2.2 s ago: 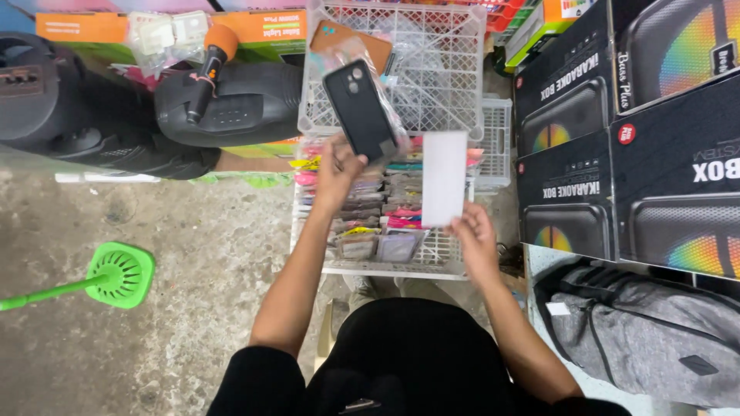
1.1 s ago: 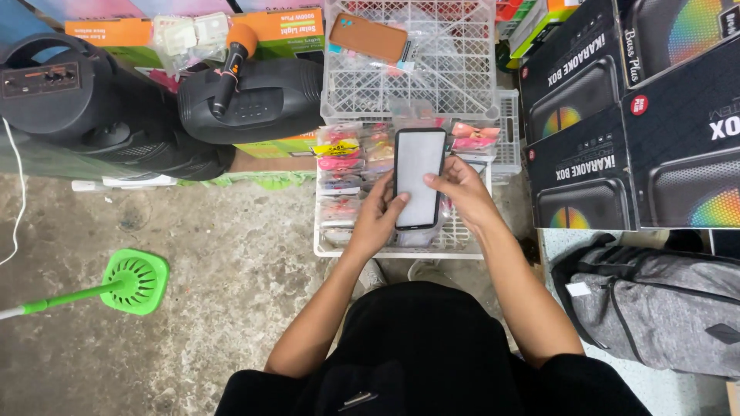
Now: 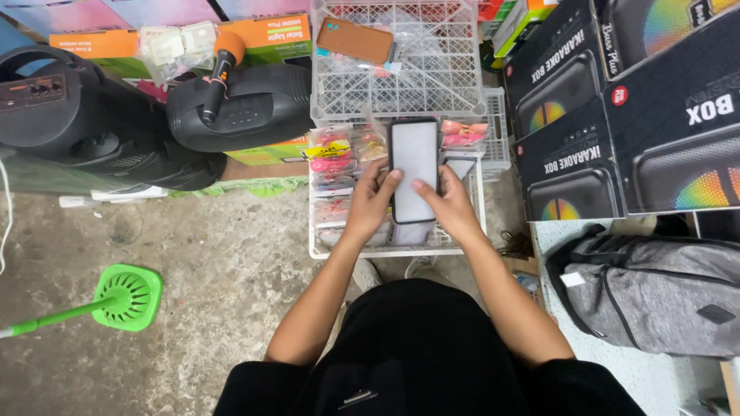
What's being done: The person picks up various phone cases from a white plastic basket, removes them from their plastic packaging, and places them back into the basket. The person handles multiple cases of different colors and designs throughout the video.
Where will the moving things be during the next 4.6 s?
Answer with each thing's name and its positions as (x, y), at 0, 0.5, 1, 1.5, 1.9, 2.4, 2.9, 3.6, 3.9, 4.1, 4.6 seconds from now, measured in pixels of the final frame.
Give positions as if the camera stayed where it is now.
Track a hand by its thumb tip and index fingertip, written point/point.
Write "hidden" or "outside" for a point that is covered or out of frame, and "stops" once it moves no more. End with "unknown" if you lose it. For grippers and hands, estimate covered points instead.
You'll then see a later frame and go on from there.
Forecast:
black phone case: (414, 170) (463, 146) (444, 184) (434, 211) (434, 213) (419, 209) (388, 199) (380, 186) (387, 192) (399, 195) (429, 185)
white rectangular insert card: (414, 170) (463, 146) (444, 184) (434, 211) (434, 213) (419, 209) (388, 199) (380, 186) (387, 192) (399, 195) (429, 185)
clear plastic sleeve with barcode: (387, 150) (440, 151) (393, 143) (398, 141) (410, 139) (397, 150) (374, 163) (378, 175) (387, 184) (397, 189) (428, 177)
left hand: (397, 175)/(397, 166) (416, 212)/(419, 178) (410, 182)/(409, 178) (407, 165)/(404, 168) (404, 169)/(373, 142) (373, 159)/(427, 159) (333, 173)/(397, 174) (351, 203)/(384, 203) (358, 198)/(385, 199) (357, 193)/(371, 179) (435, 218)/(432, 215)
right hand: (416, 182)/(423, 169) (473, 160)/(465, 151) (461, 185)/(456, 183) (445, 211)/(441, 211) (443, 209)/(443, 199) (432, 206)/(443, 186) (398, 257)/(416, 208) (381, 249)/(394, 225) (389, 262)/(394, 231) (412, 241)/(415, 224) (460, 216)/(460, 211)

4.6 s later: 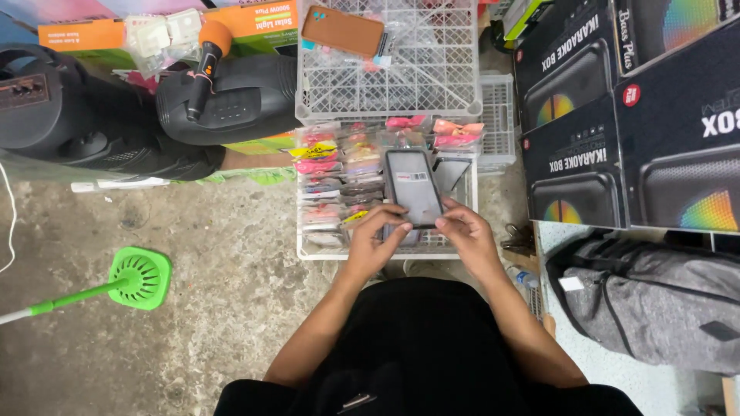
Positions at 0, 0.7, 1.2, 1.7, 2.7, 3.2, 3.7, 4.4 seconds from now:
black phone case: (413, 187) (435, 152) (440, 177) (479, 199) (451, 175) (454, 189) stops
white rectangular insert card: (413, 187) (435, 152) (440, 177) (479, 199) (449, 176) (454, 189) stops
clear plastic sleeve with barcode: (412, 179) (435, 142) (440, 169) (482, 191) (451, 171) (454, 186) stops
left hand: (409, 228)/(405, 225) (448, 200)/(424, 178) (449, 214)/(429, 188) (471, 225)/(458, 193) (383, 208)/(373, 193) (339, 218)/(303, 203) (319, 223)/(301, 220) (323, 246)/(295, 222)
right hand: (440, 223)/(441, 218) (456, 194)/(466, 198) (456, 215)/(457, 191) (490, 182)/(491, 163) (457, 172)/(460, 161) (458, 188)/(485, 160) (403, 235)/(429, 205) (415, 227)/(439, 216)

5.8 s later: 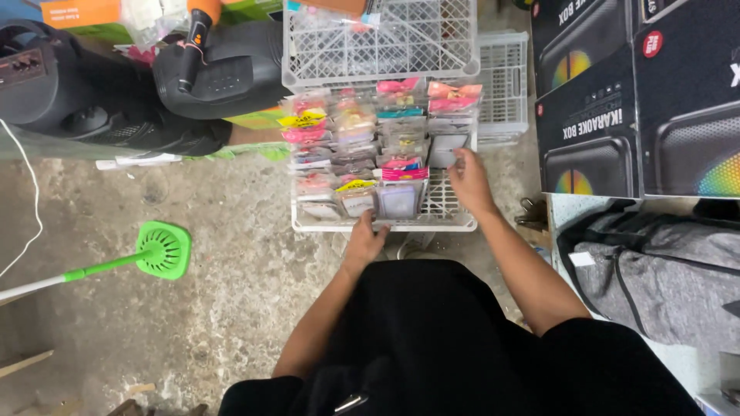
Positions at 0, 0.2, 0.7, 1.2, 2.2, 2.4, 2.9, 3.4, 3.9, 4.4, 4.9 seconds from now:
black phone case with gold trim: hidden hidden hidden hidden (314, 197) (321, 189) (339, 165) (351, 153) (322, 158) (349, 150) (324, 162)
white rounded insert card: hidden hidden hidden hidden (313, 199) (321, 189) (339, 165) (351, 153) (322, 158) (349, 150) (324, 162)
clear plastic sleeve with barcode: hidden hidden hidden hidden (314, 192) (325, 183) (349, 158) (364, 141) (462, 96) (379, 152) (336, 183)
left hand: (387, 224)/(372, 208) (365, 212)/(354, 205) (321, 210)/(298, 203) (314, 208)/(306, 196) (289, 192)/(282, 168) (289, 198)/(284, 186) (300, 195)/(302, 183) (318, 180)/(313, 186) (285, 181)/(289, 182) (306, 177)/(309, 179) (285, 193)/(289, 170)
right hand: (450, 166)/(455, 154) (449, 163)/(459, 141) (451, 158)/(468, 130) (453, 156)/(464, 138) (332, 206)/(341, 199) (335, 191)/(344, 178) (358, 166)/(365, 151) (399, 140)/(374, 126) (486, 110)/(472, 91) (397, 140)/(377, 128) (357, 148)/(350, 142)

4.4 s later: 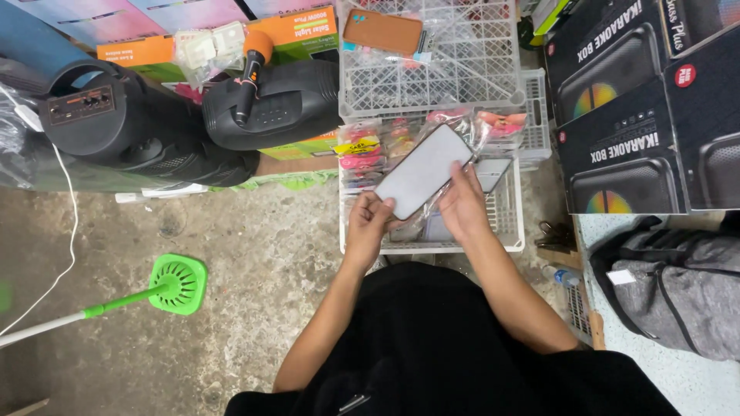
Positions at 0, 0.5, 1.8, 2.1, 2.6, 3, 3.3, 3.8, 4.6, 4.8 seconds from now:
black phone case with gold trim: (424, 172) (393, 185) (375, 212) (401, 217) (442, 207) (442, 199) (444, 200) (445, 194) (434, 189) (428, 190)
white rounded insert card: (424, 172) (393, 185) (375, 212) (404, 216) (451, 208) (450, 196) (455, 201) (460, 206) (520, 183) (513, 199)
clear plastic sleeve with barcode: (451, 173) (401, 205) (365, 238) (389, 242) (438, 207) (438, 199) (437, 192) (443, 180) (422, 169) (422, 168)
left hand: (385, 198)/(386, 201) (358, 214)/(361, 193) (355, 230)/(355, 206) (386, 228)/(388, 213) (443, 233)/(446, 213) (442, 219)/(443, 207) (445, 220)/(420, 180) (449, 204)/(440, 181) (434, 197)/(425, 177) (428, 197)/(417, 175)
right hand: (470, 162)/(448, 152) (425, 171)/(414, 166) (399, 194)/(394, 189) (411, 200)/(433, 183) (442, 208)/(462, 178) (440, 199)/(462, 166) (451, 199)/(462, 171) (467, 196)/(468, 171) (542, 191)/(569, 163) (539, 207)/(541, 195)

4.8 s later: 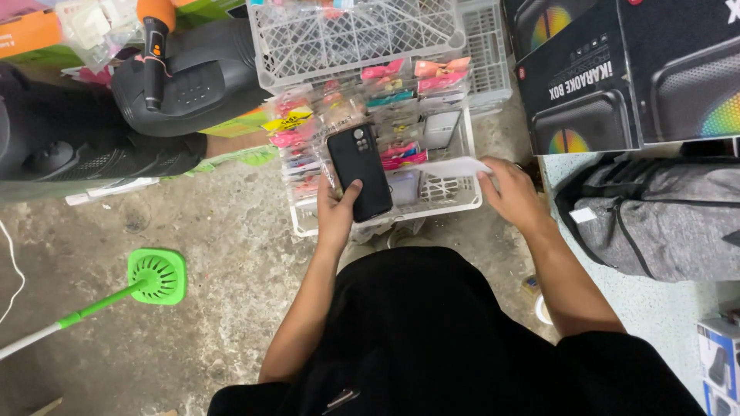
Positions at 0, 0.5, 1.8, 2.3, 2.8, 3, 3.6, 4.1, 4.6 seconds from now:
black phone case with gold trim: (360, 173) (360, 174) (352, 180) (351, 180) (348, 180) (353, 177) (343, 183) (338, 190) (342, 194)
white rounded insert card: (453, 168) (443, 185) (418, 203) (415, 203) (430, 205) (430, 191) (434, 176) (430, 161) (428, 168)
clear plastic sleeve with barcode: (349, 150) (346, 150) (340, 162) (339, 162) (337, 160) (343, 158) (334, 169) (330, 175) (333, 179)
left hand: (359, 182)/(346, 158) (360, 183)/(346, 162) (353, 190)/(336, 168) (351, 192)/(333, 169) (349, 189)/(335, 169) (353, 186)/(336, 165) (344, 192)/(328, 172) (339, 198)/(322, 179) (342, 202)/(328, 187)
right hand: (480, 174)/(482, 160) (459, 180)/(452, 167) (431, 204)/(422, 194) (436, 203)/(425, 199) (451, 217)/(442, 199) (443, 198)/(440, 190) (444, 157)/(439, 151) (420, 178)/(434, 132) (431, 164)/(437, 137)

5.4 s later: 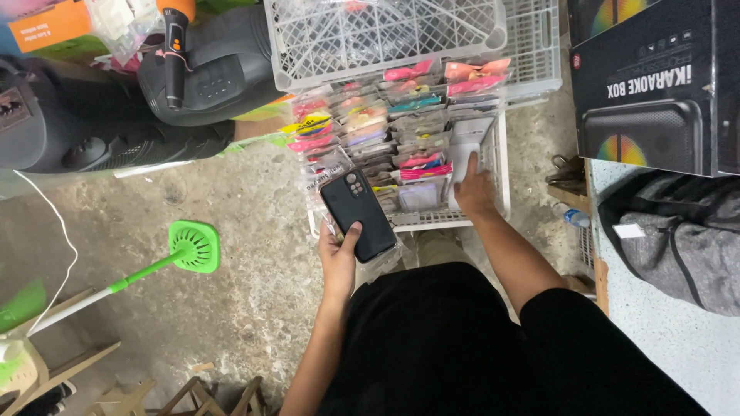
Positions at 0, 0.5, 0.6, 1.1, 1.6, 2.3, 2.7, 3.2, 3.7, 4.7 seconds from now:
black phone case with gold trim: (357, 215) (365, 203) (375, 196) (399, 131) (372, 64) (375, 33) outside (363, 25) outside (308, 54)
white rounded insert card: (461, 171) (457, 176) (455, 181) (459, 200) (459, 200) (459, 200) hidden hidden hidden hidden
clear plastic sleeve with barcode: (349, 199) (356, 189) (367, 183) (385, 139) (370, 75) (372, 44) (338, 2) (361, 25) outside (302, 37)
brown phone case with plastic sleeve: hidden outside outside outside outside outside (300, 4) outside (276, 12) (289, 85)
left hand: (357, 226)/(343, 207) (363, 214)/(350, 195) (372, 206)/(355, 180) (385, 136)/(373, 108) (322, 44)/(319, 32) (309, 10)/outside (310, 16)/outside outside (284, 28)/(267, 22) (293, 99)/(291, 79)
right hand: (452, 188)/(476, 152) (457, 183)/(469, 175) (457, 177)/(466, 179) (412, 146)/(424, 137) (388, 95)/(395, 87) (382, 70)/(392, 45) (346, 32)/(351, 15) (368, 62)/(373, 52) (337, 26)/(337, 12) (326, 78)/(336, 51)

